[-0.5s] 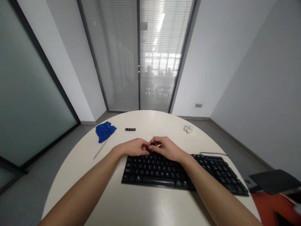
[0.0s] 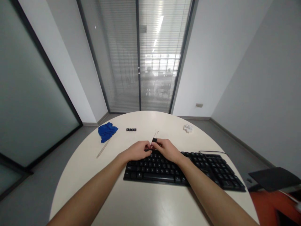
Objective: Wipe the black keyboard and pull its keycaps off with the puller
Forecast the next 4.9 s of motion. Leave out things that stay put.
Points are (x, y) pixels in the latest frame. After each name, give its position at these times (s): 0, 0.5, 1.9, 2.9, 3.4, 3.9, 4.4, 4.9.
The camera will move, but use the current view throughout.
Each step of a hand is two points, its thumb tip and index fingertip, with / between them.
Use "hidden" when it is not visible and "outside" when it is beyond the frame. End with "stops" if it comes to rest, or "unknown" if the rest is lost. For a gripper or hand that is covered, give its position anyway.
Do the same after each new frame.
wire keycap puller with black handle: (155, 140) (156, 137) (162, 134) (161, 134) (161, 135) (162, 137) (161, 139) (161, 141)
left hand: (151, 152)/(151, 150) (152, 151)/(153, 149) (143, 131)/(144, 129) (140, 130)/(141, 128) (139, 130)/(141, 127) (147, 136)/(148, 133) (154, 154)/(157, 151) (155, 153)/(156, 151)
right hand: (152, 143)/(151, 148) (153, 140)/(153, 147) (157, 135)/(156, 136) (157, 135)/(155, 137) (157, 135)/(156, 137) (158, 138)/(157, 142) (158, 142)/(157, 144) (158, 144)/(159, 149)

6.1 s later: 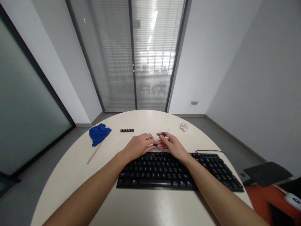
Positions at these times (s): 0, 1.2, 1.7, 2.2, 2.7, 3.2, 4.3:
black keycap: (155, 145) (154, 139) (139, 133) (139, 128) (137, 130) stops
left hand: (156, 147)/(157, 145) (154, 141)/(155, 139) (139, 134)/(139, 133) (139, 129)/(139, 128) (137, 131)/(138, 130) stops

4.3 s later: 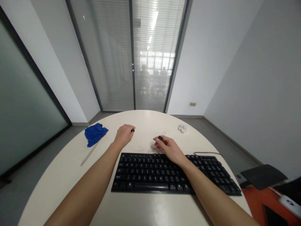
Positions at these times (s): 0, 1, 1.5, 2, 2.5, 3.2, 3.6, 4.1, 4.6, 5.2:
wire keycap puller with black handle: (160, 137) (159, 145) (162, 140) (164, 136) (166, 135) (166, 134) (165, 135) stops
black keycap: hidden hidden (156, 154) (156, 148) (157, 145) (158, 145) (143, 131) (137, 131) stops
left hand: (133, 132)/(136, 129) (153, 159)/(152, 155) (154, 154)/(154, 151) (155, 149)/(158, 147) (156, 147)/(159, 145) (157, 146)/(159, 143) (142, 133)/(144, 131) (137, 131)/(139, 131) (137, 132)/(139, 130) (138, 132)/(140, 127)
right hand: (156, 139)/(154, 141) (156, 149)/(156, 154) (158, 142)/(157, 149) (160, 138)/(158, 143) (161, 135)/(156, 137) (160, 136)/(156, 138) (160, 137)/(156, 139) (159, 137)/(156, 140) (159, 138)/(156, 140) (160, 140)/(158, 145)

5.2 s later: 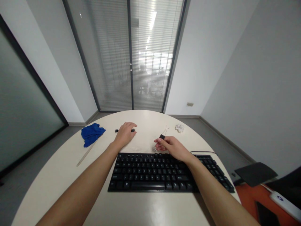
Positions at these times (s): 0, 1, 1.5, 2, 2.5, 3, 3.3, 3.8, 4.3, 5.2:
wire keycap puller with black handle: (162, 137) (159, 146) (157, 142) (161, 137) (162, 136) (162, 137) (163, 136) (164, 136) (163, 136) (157, 145)
black keycap: hidden hidden (151, 156) (153, 146) (153, 145) (146, 133) (139, 128) (137, 131) stops
left hand: (135, 132)/(137, 127) (151, 162)/(152, 156) (148, 158)/(147, 156) (151, 148)/(153, 145) (152, 147)/(156, 145) (146, 136)/(148, 133) (138, 129)/(140, 128) (137, 131)/(138, 131) (136, 131)/(139, 131) (151, 153)/(152, 149)
right hand: (157, 139)/(154, 145) (155, 151)/(158, 156) (152, 145)/(152, 152) (156, 139)/(153, 143) (157, 138)/(154, 144) (156, 138)/(154, 139) (158, 137)/(156, 139) (159, 135)/(156, 139) (159, 135)/(156, 139) (154, 147)/(157, 153)

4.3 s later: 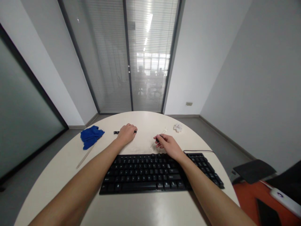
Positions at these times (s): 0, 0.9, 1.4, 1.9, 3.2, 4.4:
wire keycap puller with black handle: (161, 136) (154, 145) (155, 145) (159, 142) (155, 142) (155, 140)
left hand: (135, 132)/(137, 132) (149, 153)/(150, 149) (150, 157)/(151, 155) (151, 157)/(153, 154) (149, 156)/(152, 149) (152, 157)/(154, 153)
right hand: (156, 135)/(154, 139) (151, 147)/(154, 153) (151, 149)/(155, 154) (154, 144)/(157, 151) (151, 146)/(151, 151) (152, 143)/(149, 144)

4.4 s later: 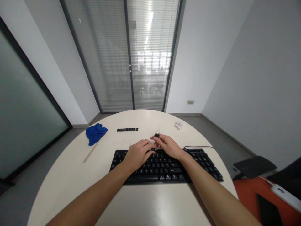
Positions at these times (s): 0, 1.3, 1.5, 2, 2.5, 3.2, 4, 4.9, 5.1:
black keyboard: (163, 166) (163, 166) (163, 166) (163, 166) (163, 166) (163, 166) (151, 164) stops
black keycap: (153, 149) (141, 129) (141, 129) (140, 129) stops
left hand: (154, 152)/(156, 148) (142, 130)/(142, 129) (142, 130)/(143, 128) (140, 130)/(142, 128) (139, 130)/(142, 127) (153, 142)/(152, 135) (147, 154)/(147, 149) (145, 150)/(145, 149) (145, 150)/(145, 147)
right hand: (154, 138)/(151, 140) (158, 136)/(159, 142) (158, 136)/(159, 142) (158, 136)/(159, 142) (158, 136)/(159, 142) (159, 137)/(160, 144) (151, 143)/(152, 147) (150, 140)/(147, 141) (150, 139)/(147, 142)

